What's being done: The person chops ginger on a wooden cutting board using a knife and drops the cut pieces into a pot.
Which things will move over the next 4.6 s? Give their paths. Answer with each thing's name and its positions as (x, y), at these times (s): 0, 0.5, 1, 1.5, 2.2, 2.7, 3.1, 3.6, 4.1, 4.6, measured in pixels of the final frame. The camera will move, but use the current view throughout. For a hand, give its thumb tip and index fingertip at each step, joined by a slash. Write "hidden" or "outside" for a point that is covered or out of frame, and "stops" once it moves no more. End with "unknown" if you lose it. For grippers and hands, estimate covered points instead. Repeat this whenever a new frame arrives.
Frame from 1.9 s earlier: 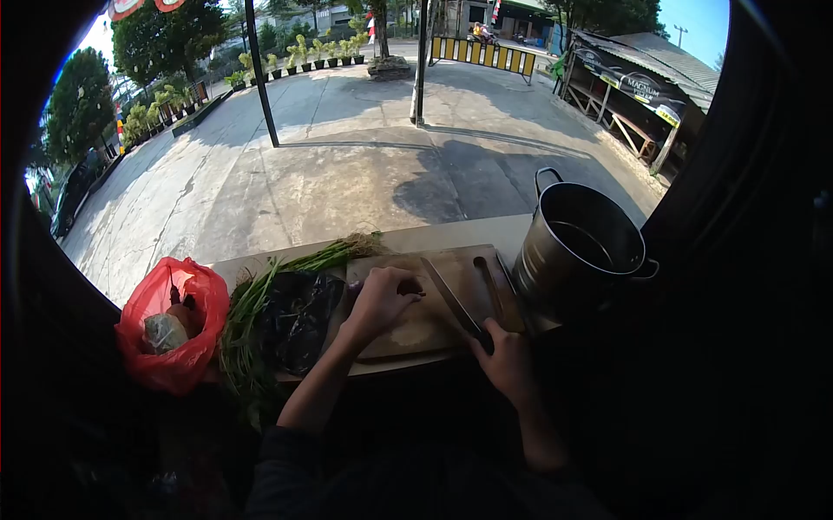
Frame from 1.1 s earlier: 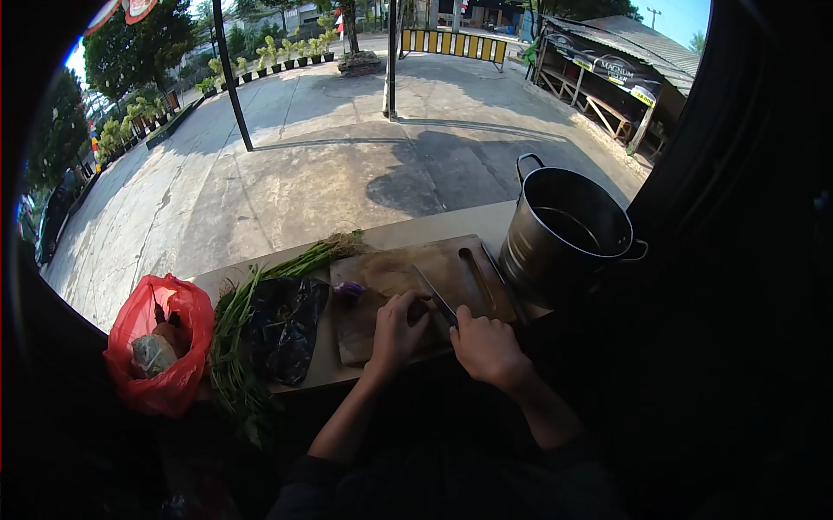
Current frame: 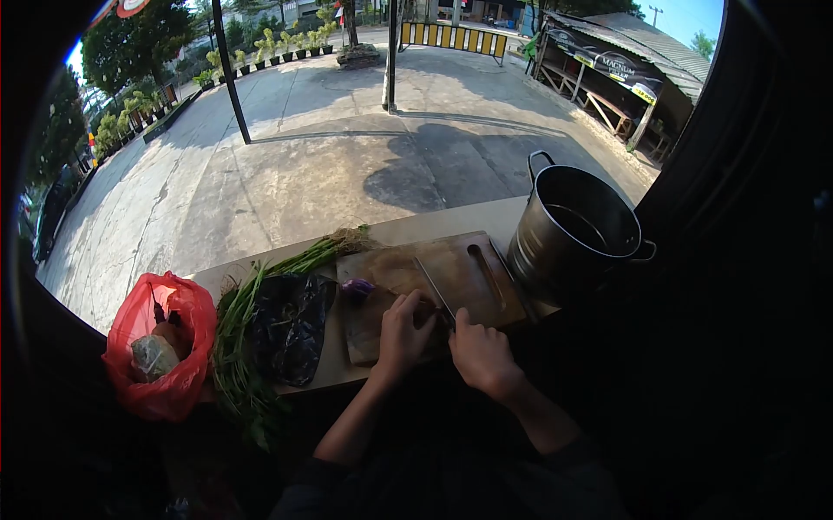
black-handled kitchen knife: (440, 296) (441, 293) (441, 295) (443, 299) (431, 289) (429, 291) (450, 291) (469, 302) (484, 304) (493, 314)
small piece of ginger: (426, 311) (418, 311) (415, 309) (432, 319) (425, 314) (423, 314) (431, 311) (446, 313) (447, 311) (564, 202)
left hand: (435, 315)/(429, 303) (425, 312)/(424, 303) (410, 315)/(415, 300) (434, 324)/(435, 310) (431, 319)/(427, 300) (429, 319)/(424, 307) (438, 317)/(431, 303) (452, 323)/(452, 302) (449, 320)/(451, 311) (570, 209)/(570, 197)
right hand: (451, 335)/(463, 328) (456, 325)/(467, 316) (454, 323)/(466, 319) (450, 325)/(464, 320) (444, 323)/(453, 313) (444, 323)/(456, 317) (465, 323)/(478, 315) (481, 337)/(490, 331) (495, 339)/(502, 333) (502, 342)/(510, 335)

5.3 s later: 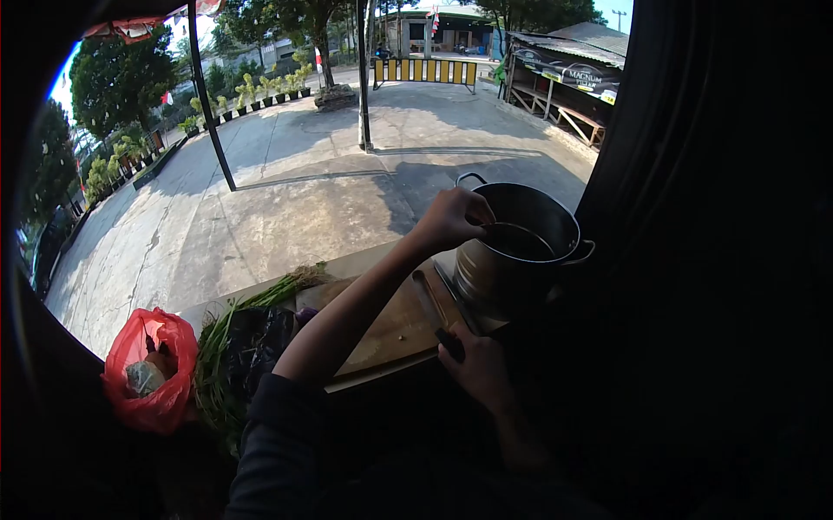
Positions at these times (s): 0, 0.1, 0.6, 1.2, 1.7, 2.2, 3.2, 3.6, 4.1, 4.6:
black-handled kitchen knife: (435, 322) (433, 322) (435, 317) (447, 325) (437, 330) (386, 325) (391, 330) (383, 331) (376, 318) (379, 323)
purple shallot: (306, 317) (306, 317) (306, 317) (306, 317) (308, 318) (310, 319) (366, 329) stops
left hand: (485, 230)/(491, 220) (475, 225)/(474, 215) (404, 288)/(397, 287) (466, 265)/(470, 259) (422, 231)/(429, 222) (313, 327)/(313, 307) (374, 334)/(366, 314) stops
right hand: (440, 345)/(449, 337) (441, 343)/(449, 333) (447, 338)/(457, 328) (453, 345)/(466, 340) (441, 351)/(453, 345) (402, 354)/(413, 352) (409, 355)/(424, 353) (393, 356)/(408, 356) (398, 342)/(401, 334) (390, 346)/(403, 346)

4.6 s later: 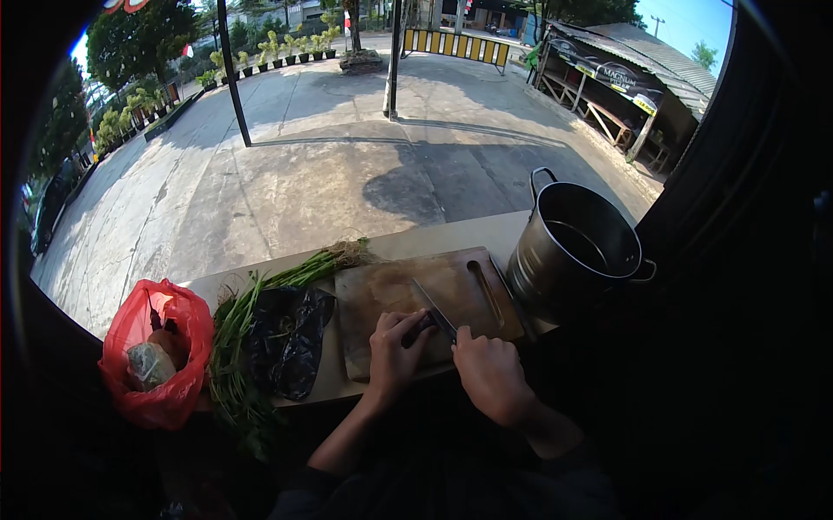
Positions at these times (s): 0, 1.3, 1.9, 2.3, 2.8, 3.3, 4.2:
black-handled kitchen knife: (442, 321) (439, 333) (428, 310) (438, 341) (468, 325) (460, 332) (464, 333)
purple shallot: (420, 324) (419, 323) (417, 319) (360, 304) stops
left hand: (430, 331)/(422, 308) (427, 332)/(421, 309) (418, 331)/(413, 310) (366, 314)/(361, 294) (438, 330)/(430, 300) (431, 334)/(426, 309) (432, 330)/(430, 311)
right hand: (453, 348)/(468, 348) (451, 371)/(458, 361) (445, 348)/(452, 332) (456, 370)/(470, 368) (483, 360)/(490, 363) (469, 364)/(479, 364) (475, 366)/(486, 364)

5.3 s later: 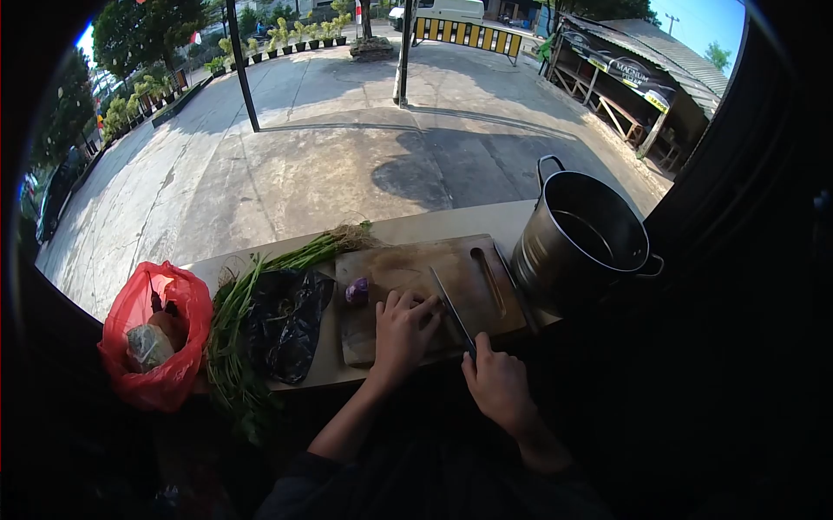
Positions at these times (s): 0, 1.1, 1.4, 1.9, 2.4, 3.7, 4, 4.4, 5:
black-handled kitchen knife: (457, 317) (454, 307) (451, 311) (445, 300) (449, 309) (443, 300) (441, 305) (433, 296) (443, 308)
right hand: (466, 355)/(478, 353) (463, 340)/(479, 336) (455, 346)/(472, 342) (455, 342)/(470, 335) (456, 347)/(472, 344) (457, 331)/(471, 326) (453, 339)/(467, 338) (438, 338)/(453, 331) (456, 338)/(470, 335)

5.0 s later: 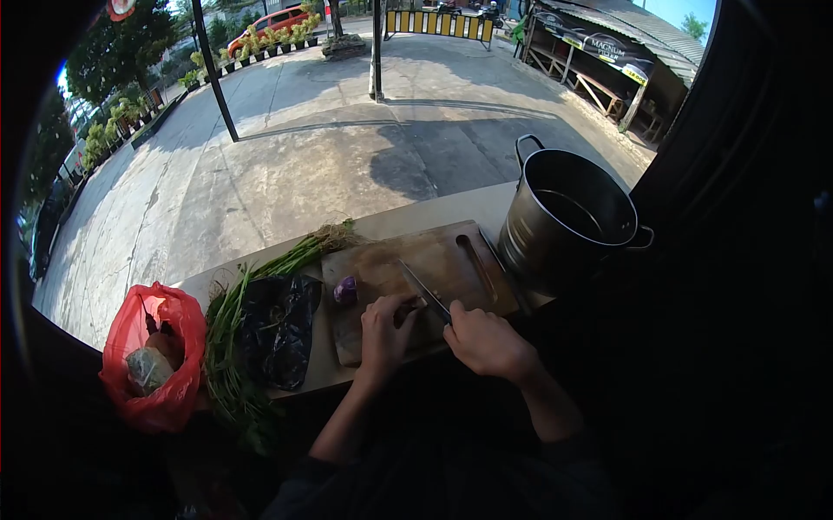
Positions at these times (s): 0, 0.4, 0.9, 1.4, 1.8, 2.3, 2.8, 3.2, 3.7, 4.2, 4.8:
right hand: (448, 328)/(462, 324) (438, 339)/(454, 331) (435, 340)/(449, 328) (443, 330)/(459, 326) (438, 337)/(454, 329) (435, 336)/(449, 327) (442, 327)/(457, 324) (436, 336)/(452, 329) (430, 326)/(444, 320) (438, 336)/(452, 328) (441, 323)/(455, 320)

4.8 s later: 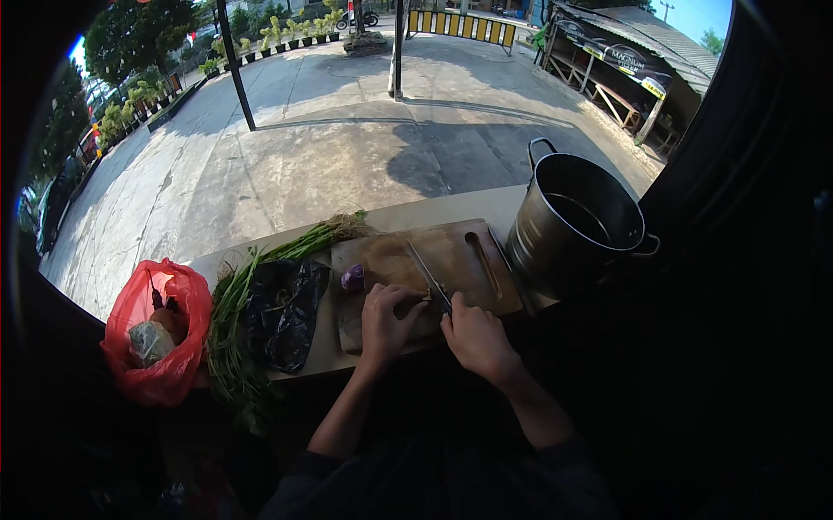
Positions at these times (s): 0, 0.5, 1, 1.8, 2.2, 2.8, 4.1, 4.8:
black-handled kitchen knife: (435, 283) (436, 288) (434, 297) (427, 284) (432, 285) (440, 290) (450, 317) (465, 321)
small pale piece of ginger: (424, 298) (424, 296) (420, 296) (420, 297) (419, 292) (428, 291) (436, 283) (438, 289)
left hand: (423, 306)/(418, 294) (419, 302)/(417, 294) (418, 302)/(416, 294) (420, 305)/(418, 296) (418, 300)/(413, 292) (417, 293)/(410, 282) (446, 282)/(444, 276) (436, 293)/(437, 285)
right hand: (445, 316)/(458, 314) (446, 324)/(461, 325) (447, 329)/(462, 331) (437, 322)/(452, 319) (441, 325)/(455, 320) (458, 324)/(471, 318) (472, 347)/(482, 332) (484, 339)/(499, 334)

